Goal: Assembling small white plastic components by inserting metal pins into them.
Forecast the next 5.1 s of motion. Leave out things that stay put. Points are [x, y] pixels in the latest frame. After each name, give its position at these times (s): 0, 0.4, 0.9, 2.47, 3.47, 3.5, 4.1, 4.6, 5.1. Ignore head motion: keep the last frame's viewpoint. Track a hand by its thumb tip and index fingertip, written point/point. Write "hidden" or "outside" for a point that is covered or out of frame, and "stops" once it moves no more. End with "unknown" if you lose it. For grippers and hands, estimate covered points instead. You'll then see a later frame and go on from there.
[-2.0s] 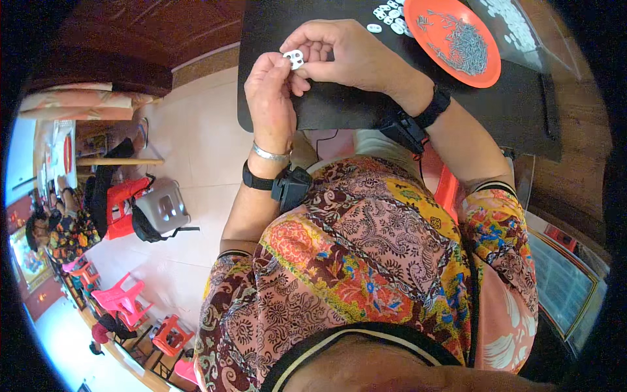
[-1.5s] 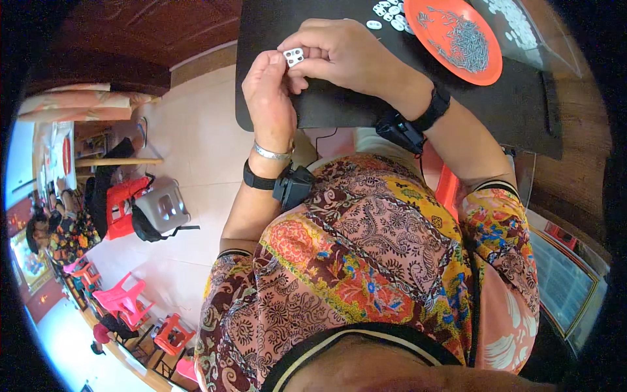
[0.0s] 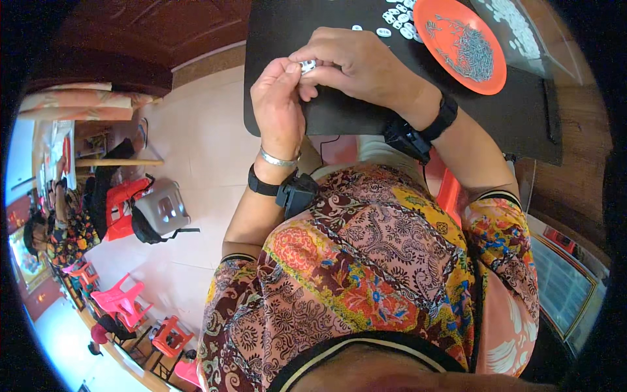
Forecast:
white plastic hinged assembly: [308, 67] [308, 64] [311, 53] hidden hidden hidden hidden hidden hidden
small white plastic link: hidden hidden hidden hidden [308, 59] [309, 59] [311, 75] [319, 67] [312, 71]
left hand: [291, 65]/[305, 66] [294, 62]/[309, 64] [290, 64]/[299, 67] [321, 71]/[330, 75] [304, 64]/[314, 67] [302, 65]/[313, 66] [300, 70]/[310, 71] [307, 67]/[314, 69] [304, 69]/[308, 69]
right hand: [308, 76]/[298, 60] [308, 74]/[297, 63] [315, 60]/[304, 48] [400, 17]/[398, 17] [323, 62]/[321, 59] [323, 64]/[321, 59] [323, 79]/[316, 67] [328, 71]/[319, 63] [452, 33]/[451, 27]

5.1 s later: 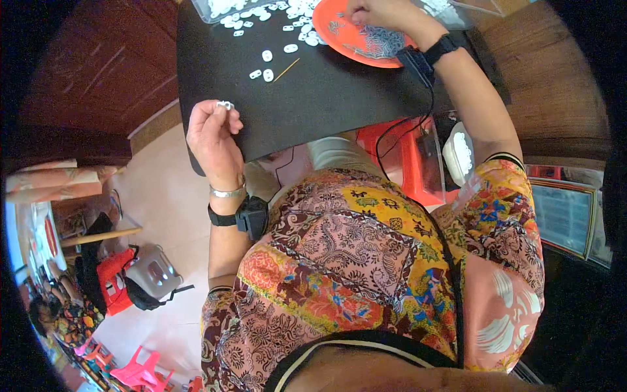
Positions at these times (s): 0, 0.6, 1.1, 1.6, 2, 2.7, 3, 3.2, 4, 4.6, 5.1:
small white plastic link: [225, 105] [229, 111] [228, 112] [226, 110] [221, 102] [212, 105] [212, 103] [210, 106] [201, 107] [204, 110] [212, 110]
left hand: [218, 105]/[221, 105] [221, 113]/[225, 113] [222, 114]/[225, 113] [221, 111]/[224, 111] [215, 105]/[220, 105] [205, 107]/[214, 107] [207, 106]/[213, 107] [202, 106]/[210, 108] [191, 109]/[200, 109] [202, 111]/[207, 111] unknown
right hand: [357, 16]/[354, 11] [347, 30]/[353, 28] [352, 22]/[356, 20] [349, 13]/[356, 16] [238, 61]/[246, 60] [201, 86]/[209, 82] [201, 88]/[209, 83] [196, 92]/[207, 84] [210, 114]/[198, 97] [232, 79]/[220, 60] [290, 40]/[296, 36]

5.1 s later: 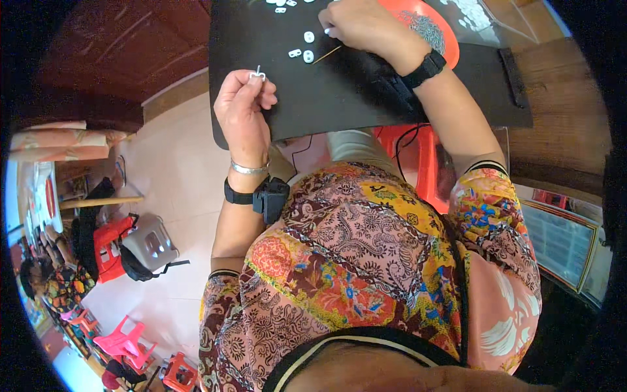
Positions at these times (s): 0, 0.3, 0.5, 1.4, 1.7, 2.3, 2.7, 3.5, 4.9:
small white plastic link: [252, 77] [257, 78] [256, 79] [258, 82] [261, 81] [267, 83] [268, 82] [264, 81] [269, 84]
thin metal pin: [254, 69] [259, 70] [257, 71] [260, 75] [263, 75] [269, 77] [268, 76] hidden hidden
oval white plastic piece: [327, 30] [288, 32] [277, 49] [260, 65] [260, 73] [271, 69] [269, 68] [259, 73] [266, 78]
right hand: [332, 27]/[337, 23] [292, 27]/[283, 30] [284, 45]/[269, 47] [268, 59]/[264, 56] [268, 66]/[264, 64] [278, 61]/[271, 57] [278, 62]/[270, 58] [271, 86]/[255, 69] [271, 91]/[256, 73]

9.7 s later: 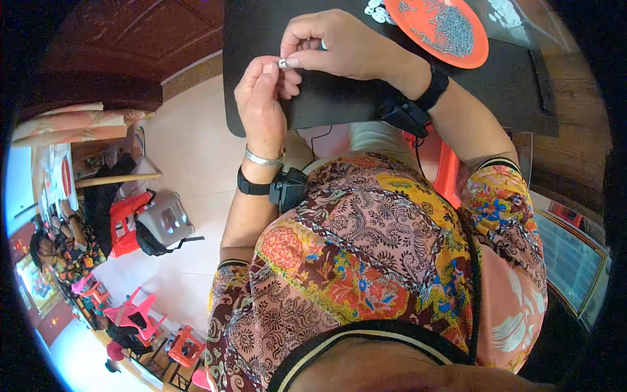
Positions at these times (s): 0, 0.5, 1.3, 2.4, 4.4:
left hand: [271, 63]/[287, 63] [274, 63]/[287, 64] [268, 67]/[275, 67] [277, 63]/[286, 67] [287, 64]/[296, 72]
right hand: [293, 57]/[294, 51] [290, 59]/[289, 51] outside/[403, 0] outside [293, 50]/[295, 47]

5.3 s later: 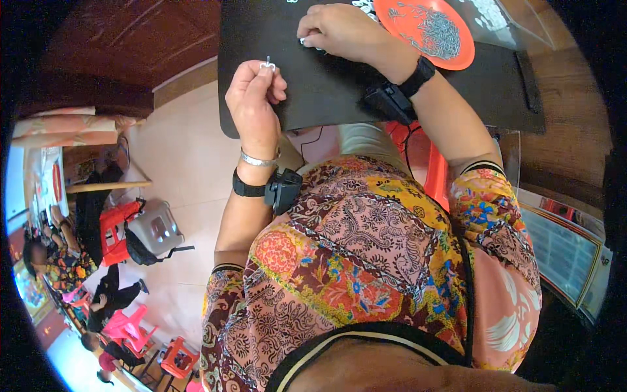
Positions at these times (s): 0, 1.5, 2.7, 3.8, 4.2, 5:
small white plastic link: [267, 66] [262, 69] [277, 52] [266, 69] [262, 69] [270, 67]
thin metal pin: [268, 59] [262, 63] [281, 47] [266, 57] [261, 61] [271, 60]
oval white plastic piece: hidden [271, 63] [288, 50] [279, 36] [280, 41] [273, 49]
left hand: [265, 66]/[273, 69] [256, 71]/[267, 69] [279, 59]/[290, 65] [262, 74]/[270, 76] [257, 71]/[267, 73] [266, 68]/[276, 73]
right hand: [306, 40]/[305, 34] [281, 58]/[272, 57] [297, 47]/[290, 45] [283, 34]/[288, 37] [283, 39]/[270, 38] [282, 50]/[270, 45]

